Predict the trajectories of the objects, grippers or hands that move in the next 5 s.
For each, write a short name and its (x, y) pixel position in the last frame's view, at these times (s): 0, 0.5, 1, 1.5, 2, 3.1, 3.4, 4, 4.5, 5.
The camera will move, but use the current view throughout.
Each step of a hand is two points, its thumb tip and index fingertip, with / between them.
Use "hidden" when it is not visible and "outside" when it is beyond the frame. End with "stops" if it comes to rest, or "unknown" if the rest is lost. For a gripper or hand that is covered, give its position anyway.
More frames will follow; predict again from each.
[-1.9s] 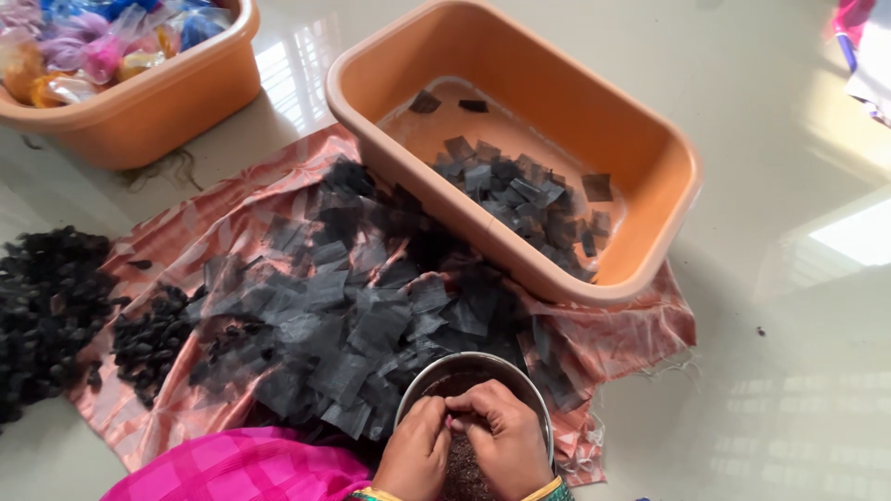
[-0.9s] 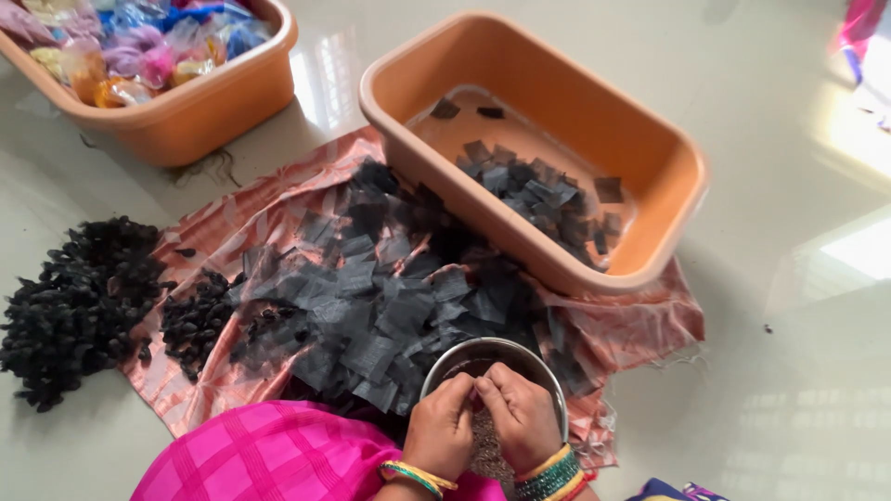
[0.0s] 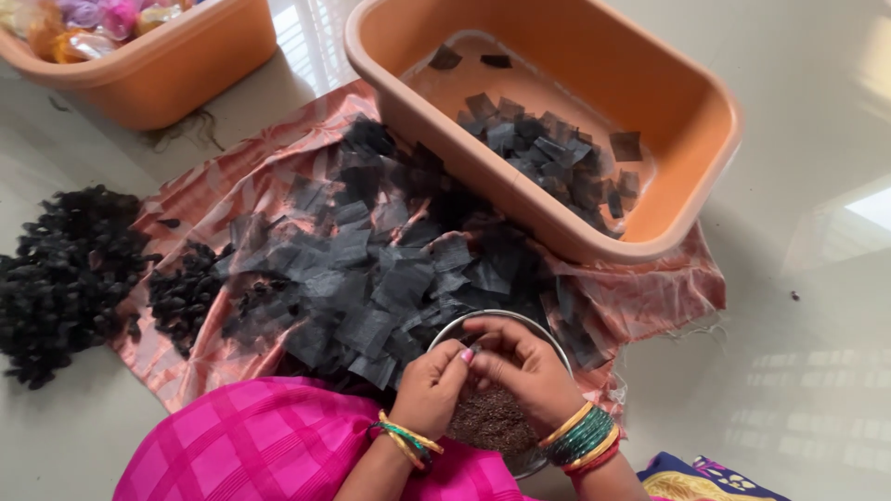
left hand: (465, 353)/(473, 367) (475, 360)/(476, 376) (473, 372)/(474, 368) (474, 375)/(477, 344) (460, 355)/(467, 357) (297, 265)/(298, 270) (173, 262)/(169, 262) (350, 338)/(367, 303) (350, 323)/(356, 319) (430, 363)/(434, 356)
right hand: (480, 355)/(471, 332) (485, 352)/(488, 367) (489, 342)/(482, 374) (484, 342)/(474, 375) (517, 323)/(506, 355) (543, 327)/(499, 351) (522, 323)/(498, 345) (502, 328)/(489, 349) (506, 352)/(497, 371) (487, 384)/(473, 368)

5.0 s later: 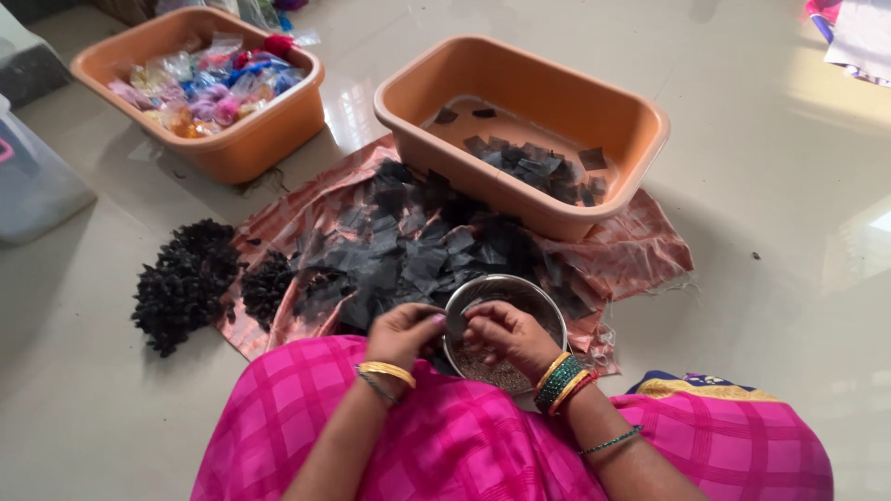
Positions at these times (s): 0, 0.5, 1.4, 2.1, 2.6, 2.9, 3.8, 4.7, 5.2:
small sheer black fabric square: (454, 321) (456, 325) (474, 344) (469, 348) (470, 347) (475, 342) (480, 342) (471, 341) (466, 330)
left hand: (438, 317)/(441, 314) (444, 327)/(445, 322) (459, 341)/(460, 338) (461, 346)/(465, 337) (459, 344)/(463, 336) (458, 344)/(462, 334) (470, 347)/(466, 339) (448, 333)/(450, 326) (458, 335)/(456, 321)
right hand: (480, 322)/(470, 317) (494, 364)/(499, 352) (487, 326)/(481, 318) (480, 335)/(467, 325) (476, 331)/(466, 325) (503, 343)/(497, 336) (486, 331)/(487, 323) (471, 358)/(460, 316) (479, 329)/(473, 325)

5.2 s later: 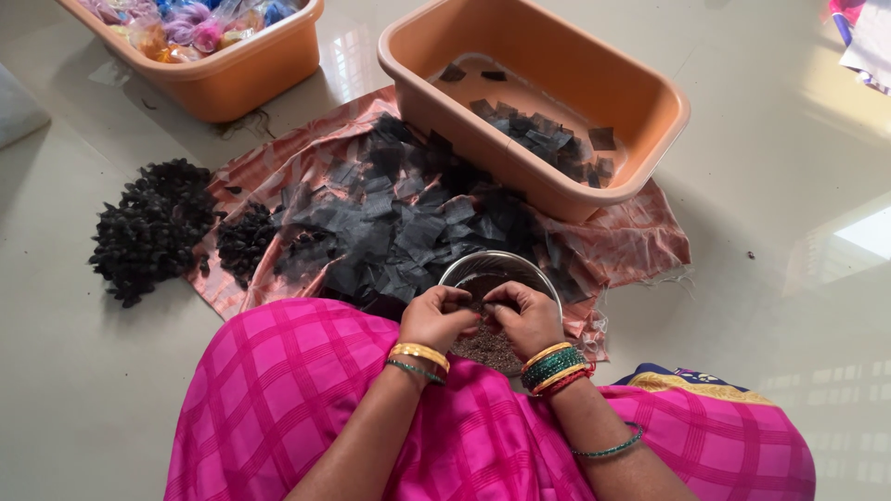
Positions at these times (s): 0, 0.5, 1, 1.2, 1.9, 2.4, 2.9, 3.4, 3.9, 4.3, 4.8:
small sheer black fabric square: (477, 306) (474, 311) (484, 312) (492, 313) (484, 316) (488, 317) (481, 309) (487, 290) (479, 284) (479, 284) (480, 300)
left hand: (469, 310)/(468, 295) (467, 312)/(470, 303) (484, 324)/(474, 295) (484, 328)/(473, 293) (475, 318)/(478, 309) (479, 314)/(478, 306) (478, 314)/(473, 304) (483, 299)/(490, 289) (480, 294)/(489, 283) (475, 288)/(485, 284) (480, 306)/(474, 308)
right hand: (493, 307)/(486, 301) (497, 319)/(486, 310) (499, 320)/(482, 300) (507, 316)/(493, 307) (498, 313)/(488, 301) (502, 314)/(490, 309) (486, 312)/(486, 301) (500, 288)/(495, 281) (489, 285)/(489, 276) (487, 295)/(487, 287) (495, 311)/(484, 299)

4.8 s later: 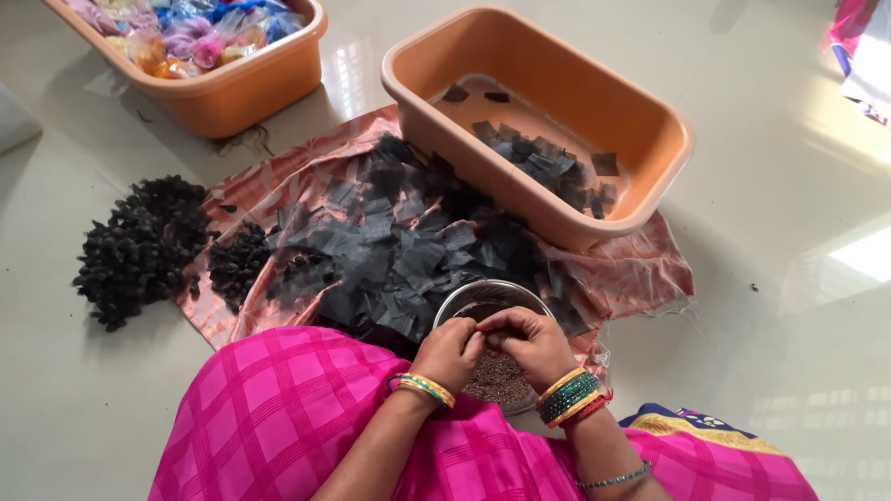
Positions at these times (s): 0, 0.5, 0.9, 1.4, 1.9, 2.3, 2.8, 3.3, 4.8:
left hand: (479, 334)/(473, 336) (474, 327)/(476, 344) (472, 314)/(483, 340) (484, 345)/(488, 353) (481, 336)/(488, 344) (481, 327)/(480, 344) (486, 336)/(487, 343) (477, 334)/(480, 355) (475, 330)/(477, 347)
right hand: (494, 340)/(483, 328) (488, 326)/(485, 321) (497, 332)/(490, 324) (493, 351)/(487, 333) (497, 341)/(486, 331) (489, 327)/(486, 331) (496, 319)/(489, 340) (499, 332)/(491, 324) (520, 316)/(496, 331)

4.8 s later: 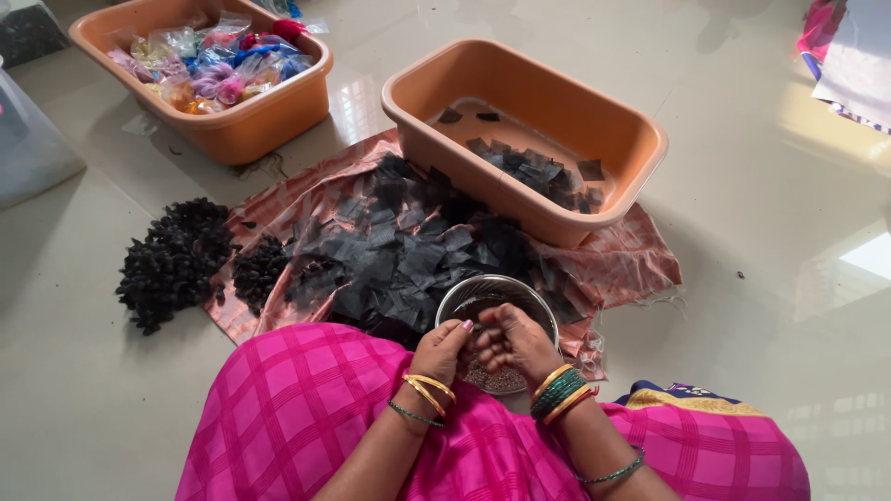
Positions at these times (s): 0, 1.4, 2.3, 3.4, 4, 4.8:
left hand: (468, 323)/(470, 339) (484, 334)/(485, 326) (287, 229)/(257, 222) (372, 239)/(359, 231) (396, 232)/(391, 227) (396, 252)/(378, 243)
right hand: (506, 306)/(485, 321) (493, 317)/(481, 343) (495, 309)/(491, 334) (476, 310)/(482, 336) (470, 317)/(477, 339) (464, 314)/(476, 334)

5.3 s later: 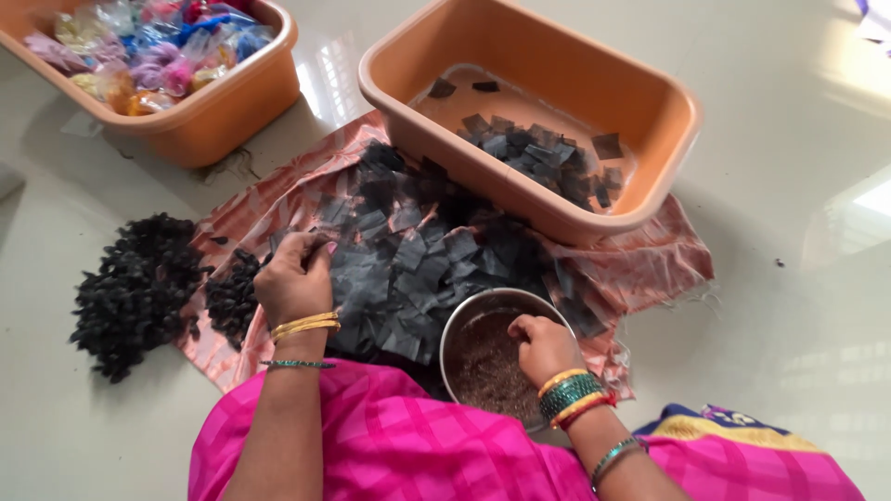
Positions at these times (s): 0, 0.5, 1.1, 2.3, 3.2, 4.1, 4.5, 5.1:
small sheer black fabric square: (319, 248) (483, 362) (489, 374) (498, 379) (487, 361) (480, 366) (484, 371) (485, 361)
left hand: (330, 242)/(321, 238) (476, 372)/(480, 360) (479, 368)/(482, 361) (483, 378)/(486, 365) (460, 359)/(466, 349) (470, 366)/(476, 358) (482, 378)/(484, 370) (480, 355)/(483, 349)
right hand: (526, 339)/(514, 330) (504, 394)/(502, 389) (511, 368)/(496, 359) (504, 363)/(496, 356) (513, 382)/(488, 354) (504, 376)/(492, 364) (502, 376)/(484, 358) (497, 366)/(491, 361)

